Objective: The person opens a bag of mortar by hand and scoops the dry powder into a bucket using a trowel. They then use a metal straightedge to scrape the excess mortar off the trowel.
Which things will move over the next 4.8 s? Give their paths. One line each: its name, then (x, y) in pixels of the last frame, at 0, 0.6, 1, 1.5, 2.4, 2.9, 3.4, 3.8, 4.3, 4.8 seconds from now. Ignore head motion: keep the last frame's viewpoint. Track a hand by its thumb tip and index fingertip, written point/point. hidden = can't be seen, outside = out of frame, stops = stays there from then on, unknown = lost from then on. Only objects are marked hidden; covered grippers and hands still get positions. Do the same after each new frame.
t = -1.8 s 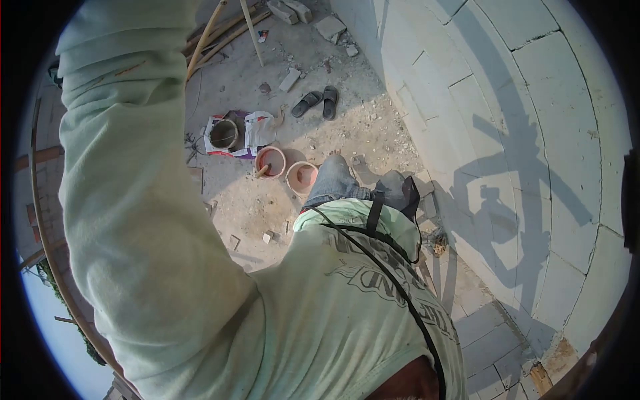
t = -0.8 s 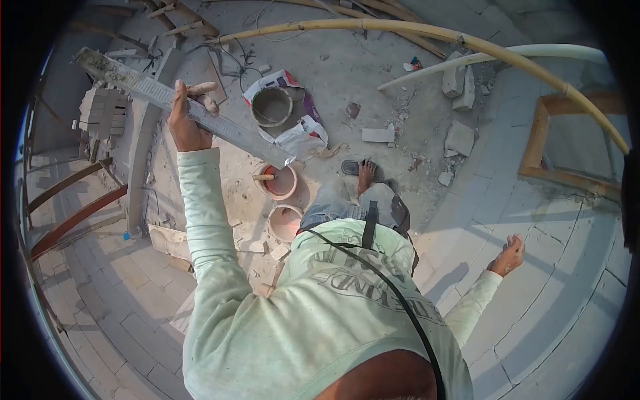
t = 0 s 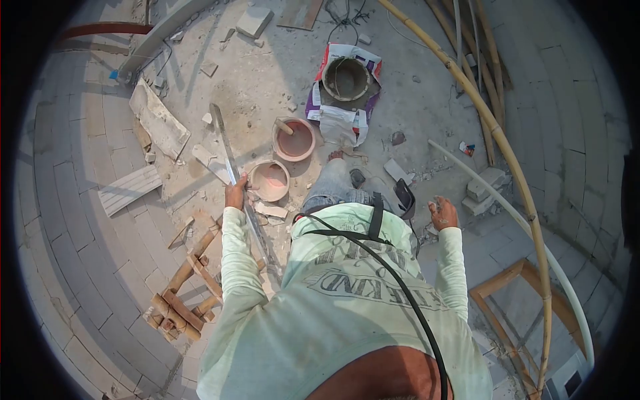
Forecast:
long metal straightedge: (238, 188) (246, 190) (285, 260) (327, 281) (307, 227) (314, 220) (303, 215) (286, 202) (286, 192) (278, 185)
gray mortar-coated bucket: (346, 80) (346, 80) (346, 80) (340, 77) (400, 93) (399, 99) stops
left hand: (244, 169)/(248, 178) (249, 178)/(255, 186) (285, 239)/(292, 247) (328, 259)/(335, 266) (313, 208)/(319, 217) (321, 200)/(325, 209) (304, 199)/(307, 207) (293, 203)/(290, 211) (290, 199)/(284, 200) (279, 187)/(273, 188)
right hand: (431, 200)/(437, 194) (396, 112)/(400, 111) (342, 72)/(348, 75) (338, 57)/(337, 62) (402, 83)/(400, 85) (414, 94)/(413, 95) (426, 128)/(428, 129) (399, 142)/(401, 142) (306, 120)/(306, 114) (283, 130)/(284, 128)

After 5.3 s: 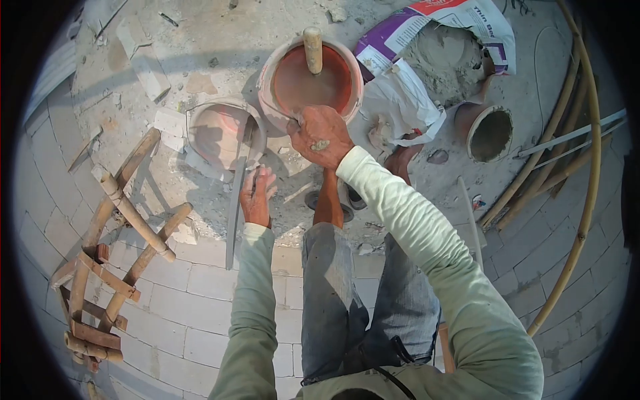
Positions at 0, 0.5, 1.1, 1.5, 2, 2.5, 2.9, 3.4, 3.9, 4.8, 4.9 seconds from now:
red-orange plastic bucket: (311, 82) (372, 144) (469, 182) (472, 187) (473, 184) (475, 186) stops
left hand: (264, 168)/(261, 163) (334, 171)/(325, 151) (462, 194)/(452, 179) (473, 198)/(462, 186) (478, 195)/(466, 188) (481, 195)/(470, 190) (481, 195)/(468, 189) (486, 196)/(474, 192) (485, 195)/(474, 192) (484, 193)/(471, 188) (483, 194)/(471, 188)
right hand: (296, 127)/(301, 118) (415, 236)/(416, 221) (508, 237)/(510, 234) (513, 228)/(514, 227) (515, 218)/(515, 219) (517, 214)/(518, 216) (517, 213)/(519, 215) (518, 211)/(519, 214) (519, 209)/(521, 212) (516, 210)/(519, 214) (515, 214)/(517, 217)

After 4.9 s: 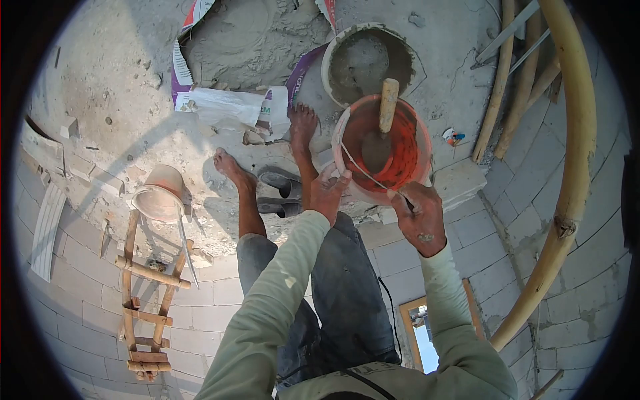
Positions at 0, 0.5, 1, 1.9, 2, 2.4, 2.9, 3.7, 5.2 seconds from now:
red-orange plastic bucket: (382, 147) (380, 158) (377, 149) (375, 150) (371, 153) (318, 168) (136, 201) (124, 155) (136, 137)
wooden-handled trowel: (387, 110) (387, 110) (387, 110) (387, 110) (387, 110) (387, 110) (387, 110) (387, 110) (191, 86)
left hand: (350, 170)/(344, 162) (342, 180)/(339, 168) (344, 171)/(344, 166) (342, 172)/(341, 164) (336, 176)/(336, 167) (281, 198)/(279, 180) (180, 233)/(186, 223) (175, 218)/(179, 210) (184, 207)/(189, 196)
right hand: (394, 193)/(402, 195) (392, 219)/(398, 219) (386, 187)/(394, 189) (386, 197)/(394, 201) (384, 209)/(391, 211) (324, 259)/(326, 257) (140, 251)/(143, 246) (114, 190)/(115, 182) (148, 159)/(133, 148)

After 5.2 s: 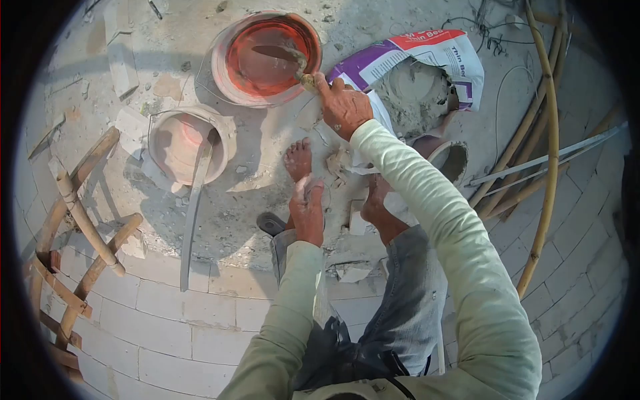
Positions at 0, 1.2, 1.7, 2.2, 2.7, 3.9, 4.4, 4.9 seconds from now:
wooden-handled trowel: (299, 68) (424, 110) (416, 94) (404, 90) (399, 90) (424, 129) (429, 168) (421, 171)
white and purple mortar bag: (412, 92) (409, 100) (398, 96) (410, 96) (409, 92) (413, 99) stops
left hand: (319, 182)/(312, 172) (409, 129)/(369, 122) (375, 138)/(368, 128) (385, 140)/(379, 133) (382, 136)/(376, 128) (386, 145)/(373, 138) (388, 144)/(375, 140) (381, 140)/(366, 140)
right hand: (329, 101)/(325, 75) (448, 136)/(455, 131) (435, 120)/(441, 114) (420, 120)/(425, 112) (413, 117)/(417, 115) (445, 185)/(443, 173) (441, 199)/(443, 193) (434, 197)/(443, 190)

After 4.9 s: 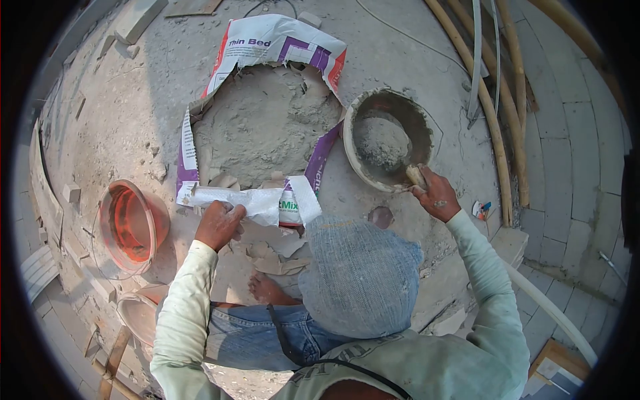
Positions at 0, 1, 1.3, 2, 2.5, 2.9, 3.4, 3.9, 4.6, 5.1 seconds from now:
wooden-handled trowel: (408, 168) (403, 122) (318, 137) (300, 162) (282, 161) (285, 160) (308, 154) (413, 157) (414, 165) (413, 169)
white and purple mortar bag: (263, 125) (249, 134) (240, 138) (240, 134) (246, 129) (245, 132) (253, 132) (261, 125) (268, 125) (262, 129)
right hand: (415, 187)/(420, 165) (409, 153)/(414, 130) (330, 147)/(333, 128) (306, 175)/(308, 159) (292, 172)/(294, 158) (298, 177)/(299, 164) (323, 177)/(324, 161) (418, 183)/(416, 167) (419, 187)/(424, 167) (424, 191)/(428, 164)

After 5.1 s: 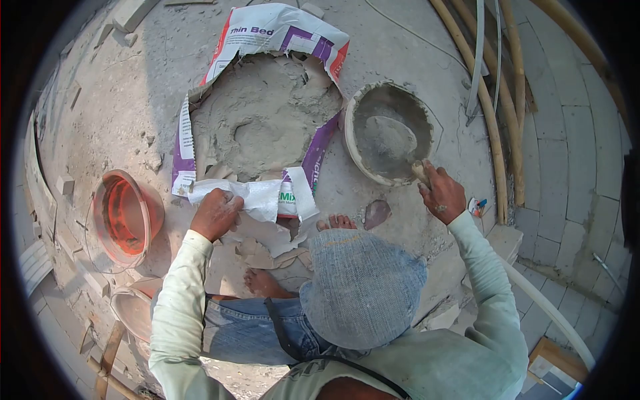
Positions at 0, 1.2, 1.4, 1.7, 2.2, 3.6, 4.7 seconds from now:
wooden-handled trowel: (414, 163) (256, 123) (263, 135) (259, 137) (264, 152) (265, 121) (343, 109)
left hand: (239, 197)/(233, 213) (240, 198)/(232, 209) (238, 198)/(233, 207) (239, 201)/(235, 202) (238, 204)/(233, 208) (259, 149)/(239, 159) (198, 154)/(196, 164)
right hand: (425, 185)/(428, 158) (267, 136)/(265, 118) (275, 145)/(272, 126) (271, 149)/(268, 128) (277, 163)/(275, 144) (281, 143)/(284, 133) (361, 137)/(355, 122)

